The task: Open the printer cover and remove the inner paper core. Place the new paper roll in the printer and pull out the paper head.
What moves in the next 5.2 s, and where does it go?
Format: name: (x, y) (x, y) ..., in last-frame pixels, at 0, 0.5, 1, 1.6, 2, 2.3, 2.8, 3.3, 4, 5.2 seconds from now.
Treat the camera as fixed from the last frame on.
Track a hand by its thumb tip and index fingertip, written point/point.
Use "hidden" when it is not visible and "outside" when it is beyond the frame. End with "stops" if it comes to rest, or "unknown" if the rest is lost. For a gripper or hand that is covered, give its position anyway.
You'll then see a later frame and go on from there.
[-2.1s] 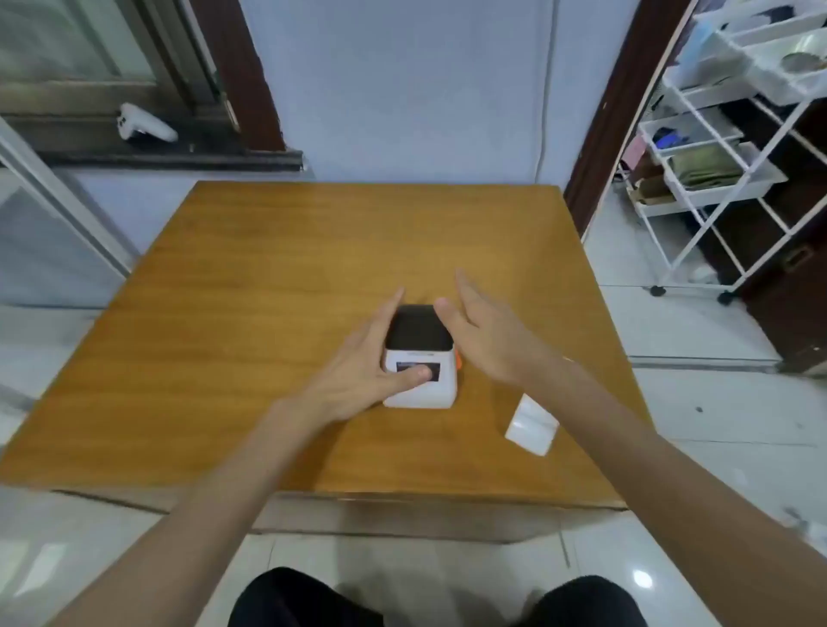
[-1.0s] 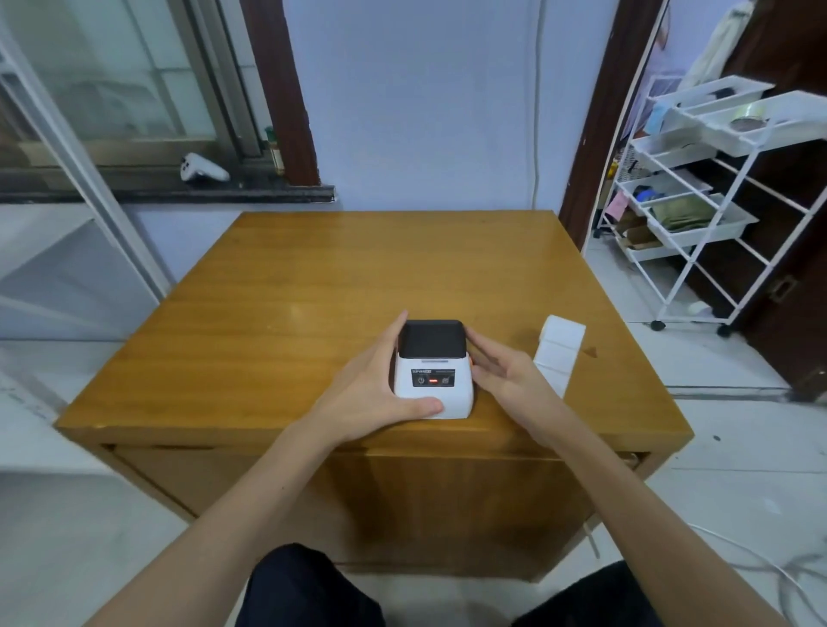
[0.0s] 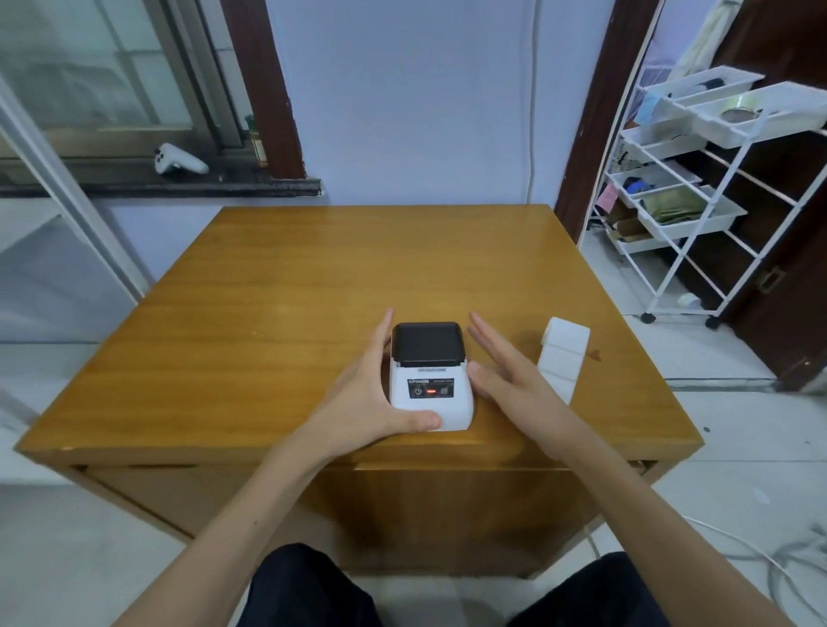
small white paper core: hidden (427, 357) (427, 357) (429, 370) (430, 371) (432, 353) (608, 307) (603, 331) hidden hidden
white label paper roll: (566, 341) (566, 341) (566, 341) (566, 341) (566, 341) (566, 341) (566, 341) (566, 341) (566, 342) (460, 321)
left hand: (447, 424)/(394, 302) (445, 422)/(393, 300) (446, 422)/(393, 300) (447, 438)/(408, 312) (444, 440)/(409, 313) (443, 439)/(415, 315) (442, 430)/(412, 312) (441, 431)/(414, 315) (441, 428)/(411, 314) (444, 427)/(424, 325)
right hand: (468, 362)/(470, 308) (463, 309)/(447, 300) (472, 271)/(469, 285) (429, 372)/(420, 360) (426, 374)/(417, 366) (431, 348)/(423, 349) (605, 300)/(609, 291) (610, 311)/(605, 310) (579, 345)/(536, 313) (455, 316)/(457, 308)

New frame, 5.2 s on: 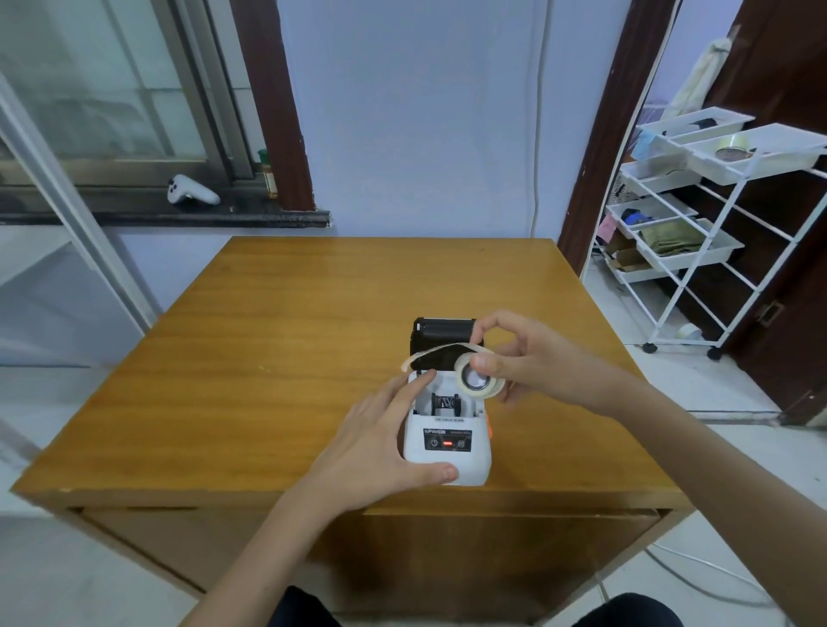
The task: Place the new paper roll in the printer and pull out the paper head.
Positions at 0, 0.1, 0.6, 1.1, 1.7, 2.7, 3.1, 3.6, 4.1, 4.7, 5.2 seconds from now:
white label paper roll: (478, 374) (481, 377) (479, 376) (465, 394) (467, 394) (482, 378) (471, 375) (452, 380) (447, 384) (440, 393) (445, 393)
left hand: (456, 473)/(435, 366) (455, 473)/(437, 367) (457, 471)/(441, 372) (456, 472)/(440, 373) (455, 472)/(432, 387) (400, 415)/(412, 397) (418, 426)/(427, 405) (423, 439)/(440, 414) (436, 463)/(443, 413) (434, 476)/(442, 430) (436, 479)/(448, 429)
right hand: (468, 361)/(468, 350) (474, 359)/(468, 360) (469, 354)/(450, 361) (461, 371)/(461, 373) (457, 409)/(437, 396) (468, 375)/(449, 349) (465, 362)/(448, 363) (446, 369)/(429, 365) (427, 371)/(419, 378) (443, 399)/(419, 372) (447, 399)/(428, 376)

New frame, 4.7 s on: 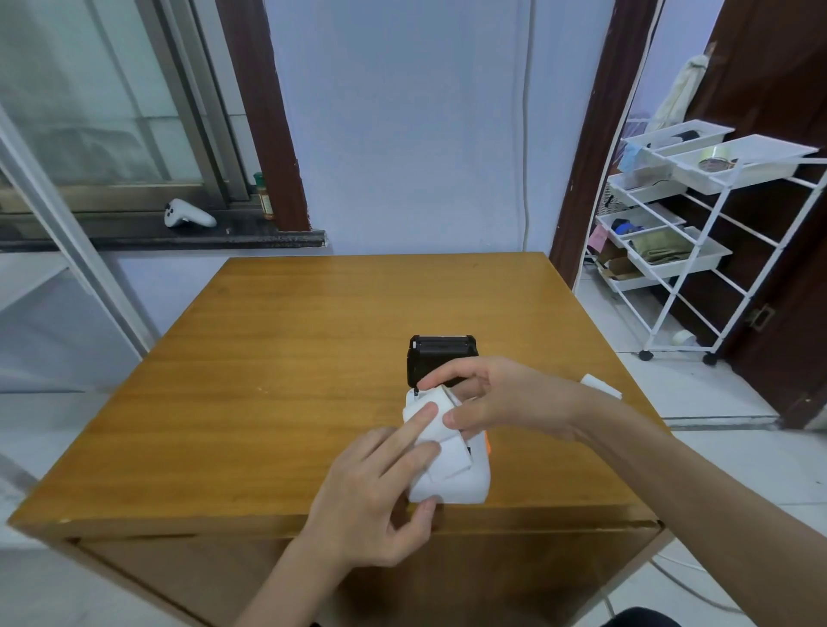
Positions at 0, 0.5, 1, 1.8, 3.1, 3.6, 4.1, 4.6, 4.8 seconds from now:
white label paper roll: (437, 412) (442, 412) (448, 409) (445, 405) (451, 397) (442, 417) (442, 420) stops
left hand: (434, 495)/(440, 448) (436, 498)/(447, 447) (427, 473)/(429, 419) (428, 443)/(430, 409) (431, 445)/(437, 415) (433, 459)/(431, 417) (430, 459)/(430, 425) (434, 462)/(429, 422) (434, 466)/(429, 422)
right hand: (440, 417)/(417, 391) (445, 417)/(426, 394) (458, 409)/(444, 391) (458, 400)/(442, 378) (465, 402)/(455, 381) (451, 425)/(441, 401) (453, 424)/(442, 411) (451, 417)/(429, 394) (458, 420)/(431, 411)

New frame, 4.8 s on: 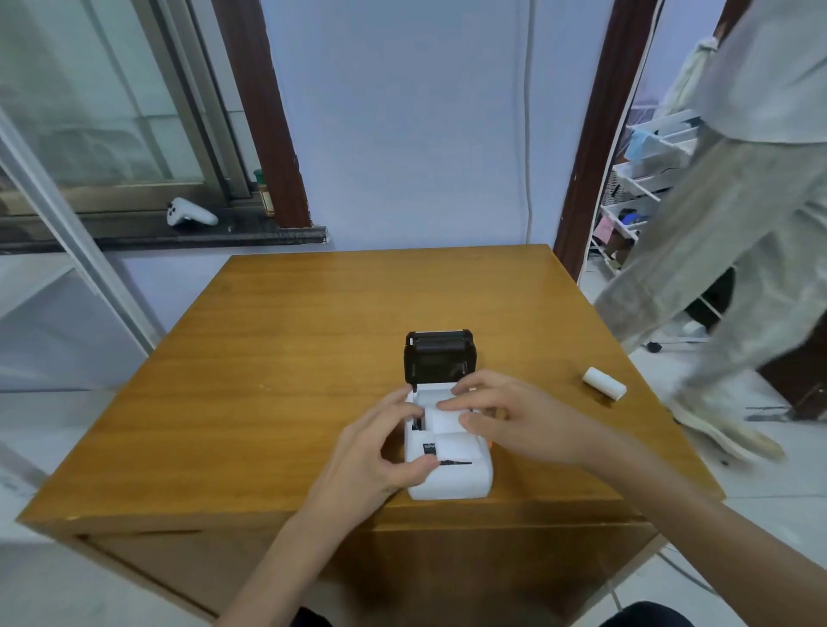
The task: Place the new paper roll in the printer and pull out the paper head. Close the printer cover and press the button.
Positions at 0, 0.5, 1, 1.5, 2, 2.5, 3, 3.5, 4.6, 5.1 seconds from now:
left hand: (435, 461)/(430, 417) (436, 462)/(436, 413) (435, 463)/(433, 418) (429, 449)/(425, 422) (424, 451)/(421, 411) (420, 443)/(429, 426) (417, 440)/(421, 392) (420, 433)/(434, 396) (452, 496)/(409, 369) (453, 494)/(401, 367)
right hand: (458, 415)/(432, 406) (456, 414)/(429, 400) (464, 327)/(437, 334) (464, 399)/(439, 382) (466, 392)/(441, 377) (464, 388)/(442, 373) (466, 403)/(444, 390) (466, 411)/(455, 370) (463, 448)/(464, 391) (460, 443)/(470, 372)

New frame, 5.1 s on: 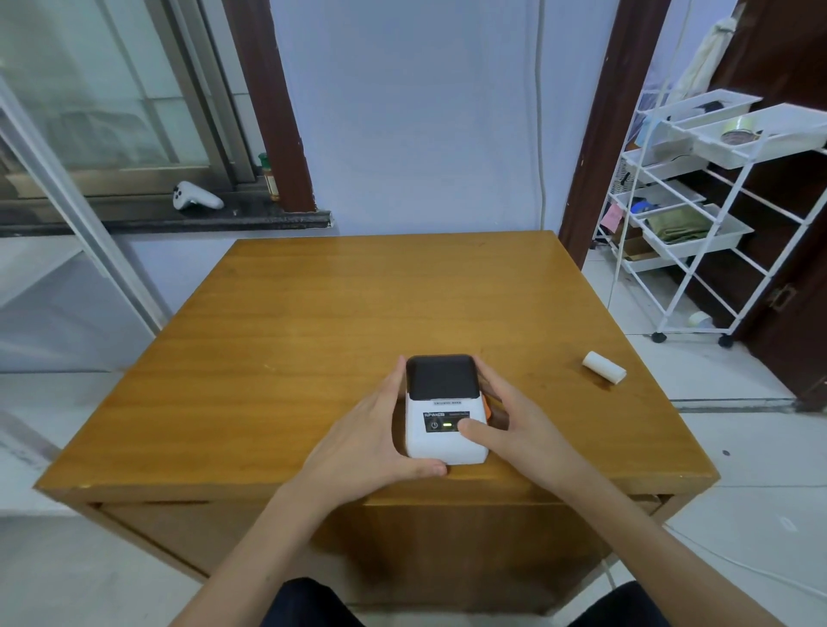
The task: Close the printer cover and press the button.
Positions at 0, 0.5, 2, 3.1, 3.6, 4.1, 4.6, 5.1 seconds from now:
right hand: (459, 422)/(470, 353) (463, 418)/(471, 356) (469, 411)/(470, 355) (455, 418)/(469, 355) (466, 411)/(465, 358) (479, 393)/(472, 358) stops

